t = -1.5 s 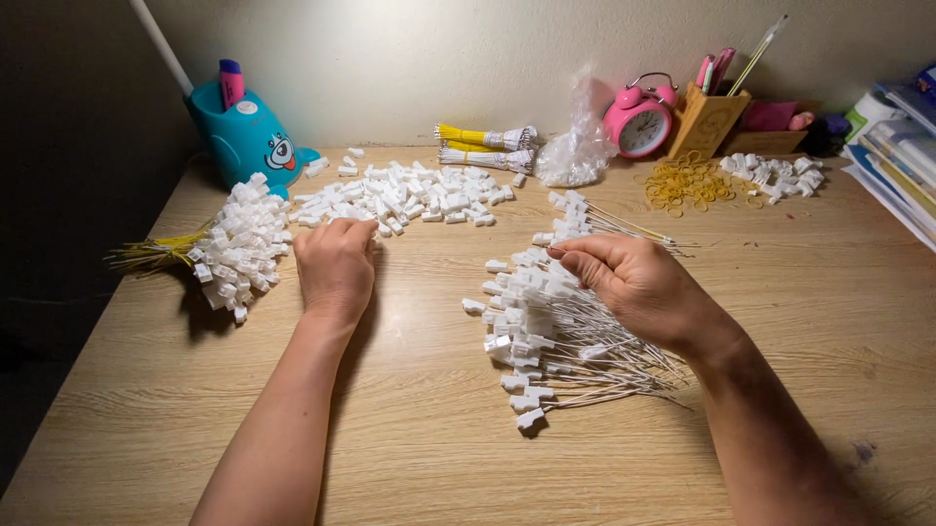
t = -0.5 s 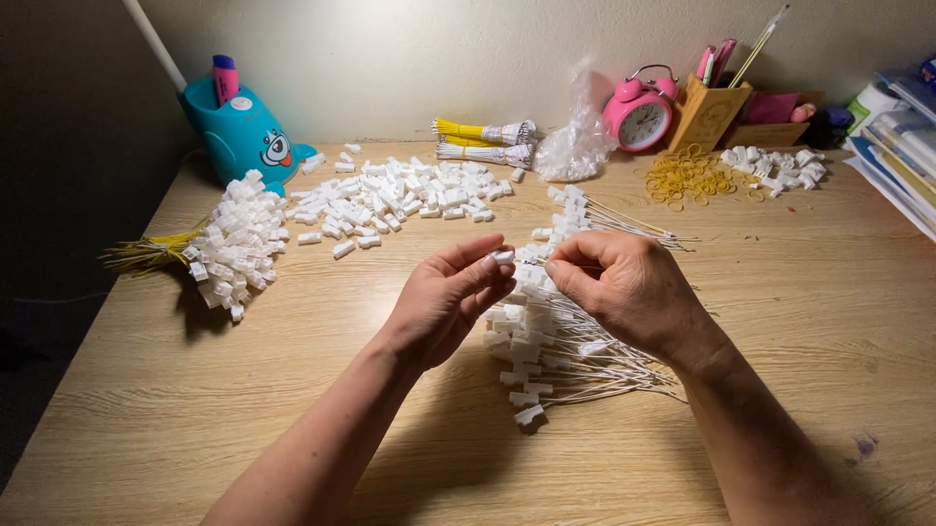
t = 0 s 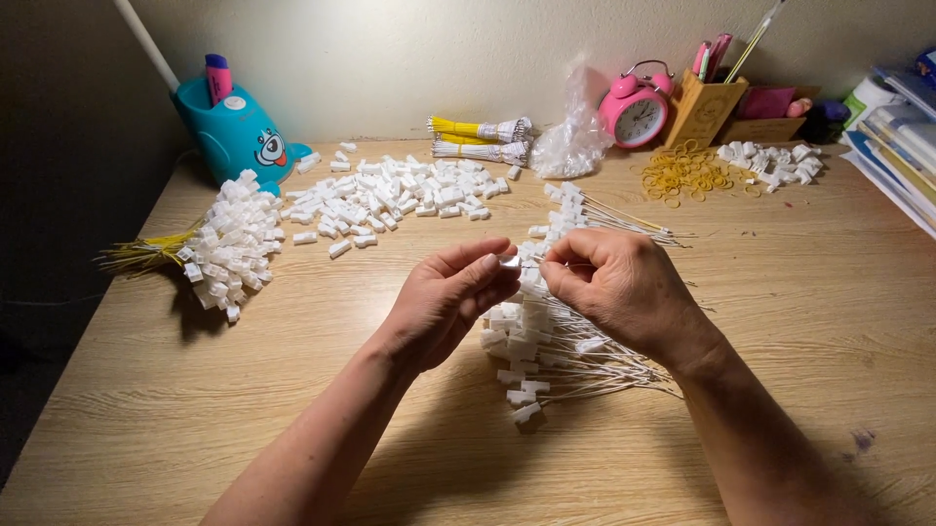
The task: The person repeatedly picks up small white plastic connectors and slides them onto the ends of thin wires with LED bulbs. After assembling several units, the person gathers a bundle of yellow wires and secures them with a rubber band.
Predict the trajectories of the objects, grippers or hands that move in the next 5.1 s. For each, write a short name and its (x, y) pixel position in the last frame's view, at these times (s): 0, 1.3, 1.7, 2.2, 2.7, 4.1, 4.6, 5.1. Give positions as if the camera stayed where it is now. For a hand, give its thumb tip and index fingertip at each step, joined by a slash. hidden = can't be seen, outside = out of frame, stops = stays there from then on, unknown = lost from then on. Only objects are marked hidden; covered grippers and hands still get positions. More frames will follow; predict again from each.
pile of white wires with connectors: (550, 321) (550, 321) (550, 321) (550, 321) (575, 294) (484, 386) (493, 347) (498, 397)
bundle of yellow wires: (477, 130) (477, 130) (477, 130) (477, 130) (477, 130) (477, 130) (477, 132) (486, 94)
white paper wrapper: (505, 131) (505, 131) (505, 131) (505, 131) (505, 131) (505, 131) (499, 148) (493, 168)
left hand: (495, 261)/(504, 241) (540, 301)/(540, 292) (513, 282)/(519, 271) (601, 408)/(588, 287) (567, 400)/(534, 271) (396, 276)/(389, 237) (470, 224)/(476, 209) (504, 267)/(490, 271)
right hand: (547, 271)/(547, 276) (785, 219)/(767, 206) (781, 209)/(765, 201) (858, 383)/(885, 332) (586, 215)/(611, 196) (480, 282)/(474, 261) (488, 136)/(488, 126) (493, 106)/(495, 91)

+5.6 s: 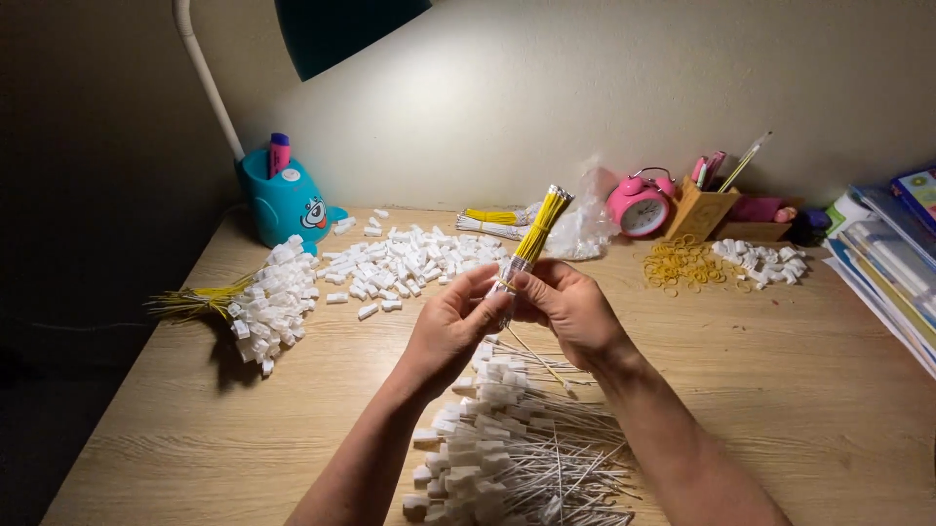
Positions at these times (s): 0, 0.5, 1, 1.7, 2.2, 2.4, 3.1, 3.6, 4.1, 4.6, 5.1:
bundle of yellow wires: (529, 245) (512, 322) (518, 330) (511, 329) (505, 328) (495, 323) (506, 323) (496, 324) (496, 325) (509, 324) (490, 323)
white paper wrapper: (510, 275) (494, 297) (506, 290) (517, 296) (515, 298) (514, 295) (533, 299) (508, 293) (511, 294) (536, 305) (496, 289)
yellow rubber band: (506, 285) (507, 293) (508, 301) (517, 299) (517, 309) (521, 305) (512, 300) (506, 297) (509, 301) (562, 301) hidden
yellow rubber band: (540, 228) (535, 297) (531, 365) hidden hidden hidden hidden hidden hidden hidden hidden
left hand: (507, 298)/(498, 267) (496, 304)/(478, 266) (523, 312)/(526, 301) (522, 328)/(527, 313) (510, 327)/(518, 307) (502, 319)/(509, 298) (520, 325)/(534, 298) (504, 312)/(513, 294) (508, 319)/(511, 296) (513, 325)/(517, 317) (491, 310)/(503, 311)
right hand: (507, 269)/(510, 275) (524, 321)/(515, 304) (523, 310)/(515, 320) (527, 307)/(528, 304) (528, 313)/(532, 321) (534, 312)/(533, 319) (574, 271)/(573, 282) (529, 312)/(526, 307) (522, 306)/(523, 305) (570, 277)/(567, 280) (647, 269)/(651, 272)

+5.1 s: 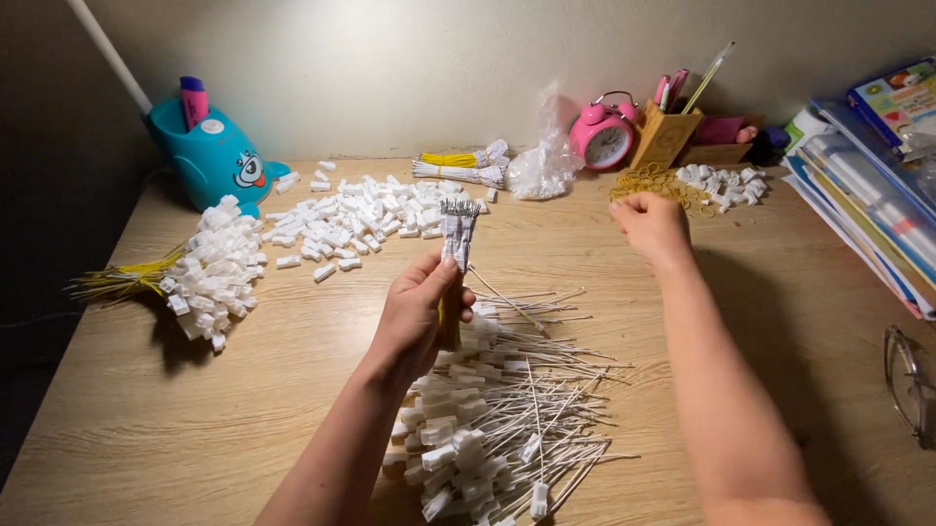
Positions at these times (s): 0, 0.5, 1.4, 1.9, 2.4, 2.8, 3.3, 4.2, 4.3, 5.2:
bundle of yellow wires: (453, 275) (459, 268) (474, 275) (480, 300) (499, 278) (502, 285) (479, 264) (484, 274) (486, 274) (488, 285)
white paper wrapper: (458, 238) (448, 236) (457, 235) (230, 186) outside hidden hidden hidden hidden hidden
yellow rubber band: hidden (472, 302) (490, 300) (501, 306) (512, 313) (507, 321) (520, 293) (493, 241) (495, 243) (494, 261)
left hand: (453, 260)/(466, 261) (454, 253)/(457, 247) (441, 250)/(440, 251) (218, 204)/(214, 203) outside (355, 271)/(347, 244) (476, 226)/(491, 231) (495, 260)/(510, 272) (494, 263)/(509, 271) (504, 282)/(509, 289)
right hand: (613, 205)/(617, 208) (512, 241)/(517, 231) (490, 263)/(450, 284) (504, 299)/(458, 317) (501, 271)/(482, 275) (504, 272)/(493, 269) (522, 295)/(516, 284) (517, 248)/(526, 233) (506, 252)/(515, 246) (502, 261)/(507, 265)

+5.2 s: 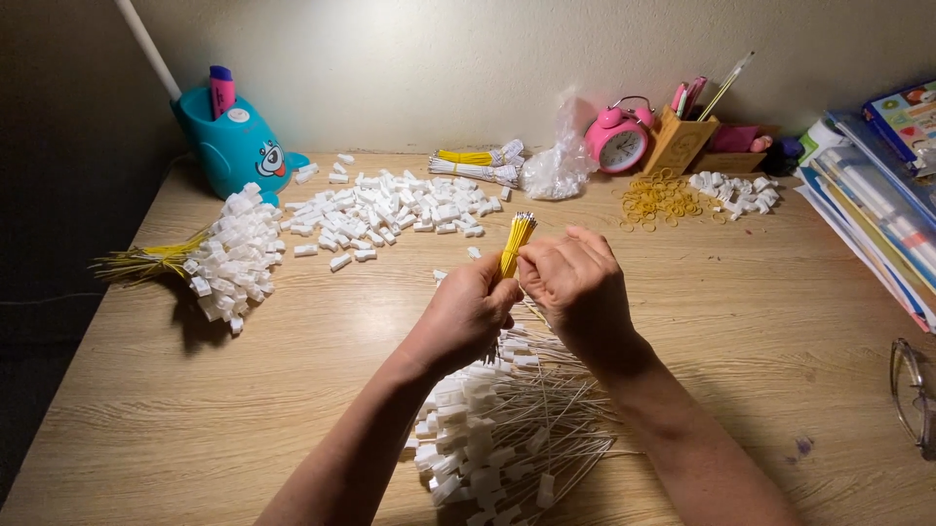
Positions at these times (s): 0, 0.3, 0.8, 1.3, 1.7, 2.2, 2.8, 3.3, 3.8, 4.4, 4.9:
bundle of yellow wires: (505, 281) (506, 286) (502, 278) (509, 280) (512, 281) (513, 277) (509, 266) (498, 263) (494, 265) (516, 273) (489, 268)
yellow rubber band: (512, 257) (513, 261) (512, 254) (516, 256) (521, 256) (529, 262) (540, 243) (525, 245) (506, 239) (559, 245) (502, 239)
left hand: (521, 278)/(525, 286) (516, 286)/(523, 297) (511, 286)/(522, 275) (520, 287)/(524, 284) (522, 286)/(526, 275) (519, 281)/(532, 267) (510, 275)/(515, 250) (503, 261)/(519, 238) (500, 259)/(515, 245) (518, 279)/(533, 262) (493, 257)/(508, 241)
right hand: (519, 257)/(525, 261) (528, 253)/(536, 268) (539, 254)/(540, 253) (524, 258)/(530, 269) (542, 252)/(541, 268) (551, 276)/(545, 277) (548, 231)/(551, 234) (554, 229)/(555, 229) (518, 245)/(521, 247) (574, 205)/(570, 210) (508, 249)/(511, 241)

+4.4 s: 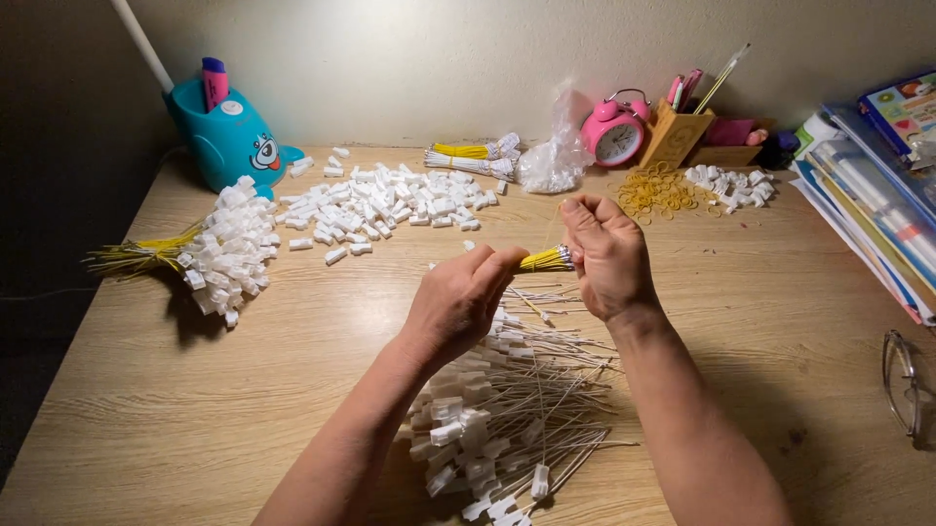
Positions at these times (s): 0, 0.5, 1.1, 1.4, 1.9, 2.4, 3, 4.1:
bundle of yellow wires: (509, 266) (483, 261) (522, 281) (535, 274) (668, 336) (705, 345) (704, 336) (706, 336)
yellow rubber band: (553, 238) (496, 233) (576, 238) hidden hidden hidden hidden hidden
left hand: (512, 272)/(526, 255) (487, 250)/(502, 234) (523, 292)/(533, 276) (540, 287)/(543, 279) (664, 333)/(654, 329) (690, 334)/(694, 329) (628, 319)/(638, 312) (670, 297)/(673, 288)
right hand: (568, 198)/(563, 203) (501, 243)/(504, 234) (589, 194)/(587, 200) (692, 224)/(699, 226) (684, 208)/(696, 203) (728, 275)/(714, 281) (687, 305)/(689, 310) (744, 279)/(740, 291)

